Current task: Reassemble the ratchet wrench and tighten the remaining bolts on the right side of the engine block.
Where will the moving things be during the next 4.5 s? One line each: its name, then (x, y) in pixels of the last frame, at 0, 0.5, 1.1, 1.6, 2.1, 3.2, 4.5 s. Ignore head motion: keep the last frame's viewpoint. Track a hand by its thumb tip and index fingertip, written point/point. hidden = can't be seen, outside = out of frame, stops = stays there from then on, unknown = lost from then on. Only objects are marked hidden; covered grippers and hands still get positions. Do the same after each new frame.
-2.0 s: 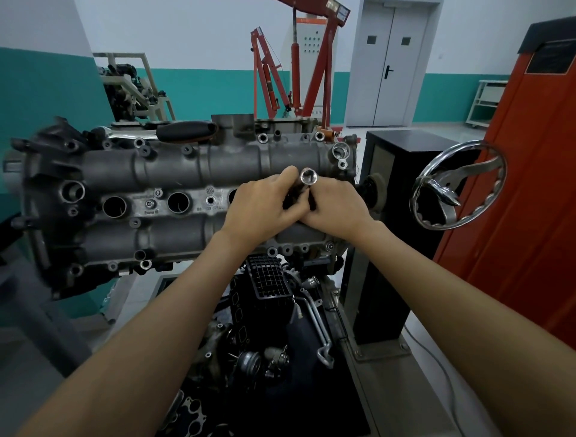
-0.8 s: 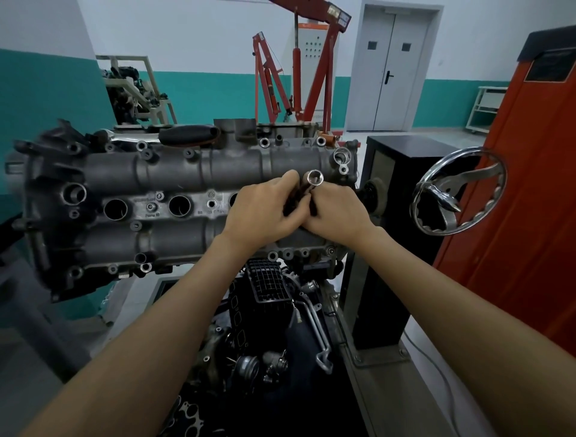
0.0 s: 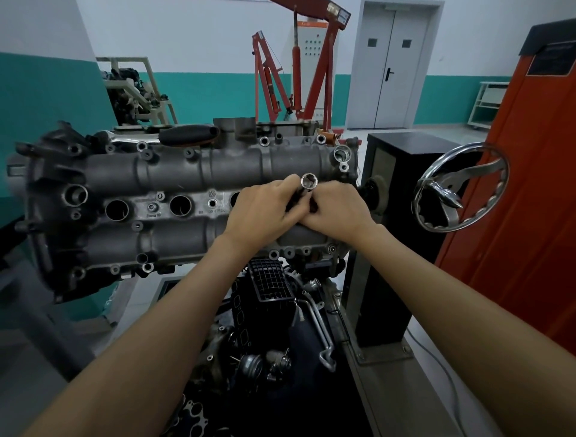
right hand: (296, 204)/(312, 210) (296, 202)/(306, 199) (295, 202)/(308, 200) (294, 202)/(308, 193) (298, 202)/(303, 200) (298, 202)/(303, 204) (295, 202)/(308, 201)

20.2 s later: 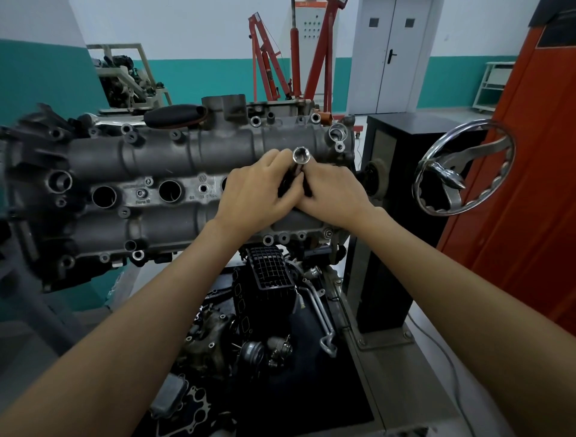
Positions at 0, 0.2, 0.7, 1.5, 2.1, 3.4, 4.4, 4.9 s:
left hand: (303, 171)/(287, 170) (306, 171)/(284, 185) (309, 171)/(285, 178) (305, 170)/(283, 181) (308, 172)/(284, 178) (306, 170)/(284, 179) (304, 172)/(286, 174) (309, 170)/(288, 171)
right hand: (289, 183)/(302, 179) (287, 184)/(298, 186) (291, 184)/(303, 190) (287, 186)/(300, 192) (290, 184)/(305, 196) (285, 188)/(301, 186) stops

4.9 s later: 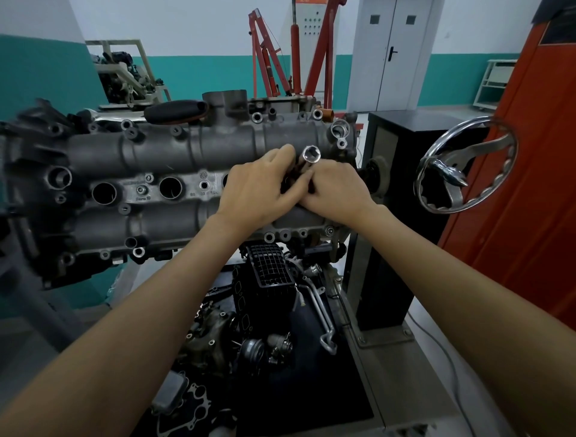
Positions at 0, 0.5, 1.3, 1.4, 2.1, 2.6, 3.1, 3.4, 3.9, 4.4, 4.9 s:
left hand: (311, 167)/(290, 168) (306, 167)/(289, 170) (311, 166)/(285, 175) (307, 167)/(286, 169) (305, 168)/(284, 183) (306, 165)/(287, 176) (308, 164)/(287, 176) (303, 168)/(290, 172) (305, 165)/(283, 181) stops
right hand: (294, 182)/(305, 183) (292, 183)/(303, 177) (292, 181)/(302, 185) (293, 184)/(304, 182) (288, 183)/(302, 185) (287, 183)/(299, 183) (286, 181)/(294, 182) (289, 181)/(298, 172) (286, 184)/(296, 181) (290, 182)/(301, 188) (289, 181)/(302, 188)

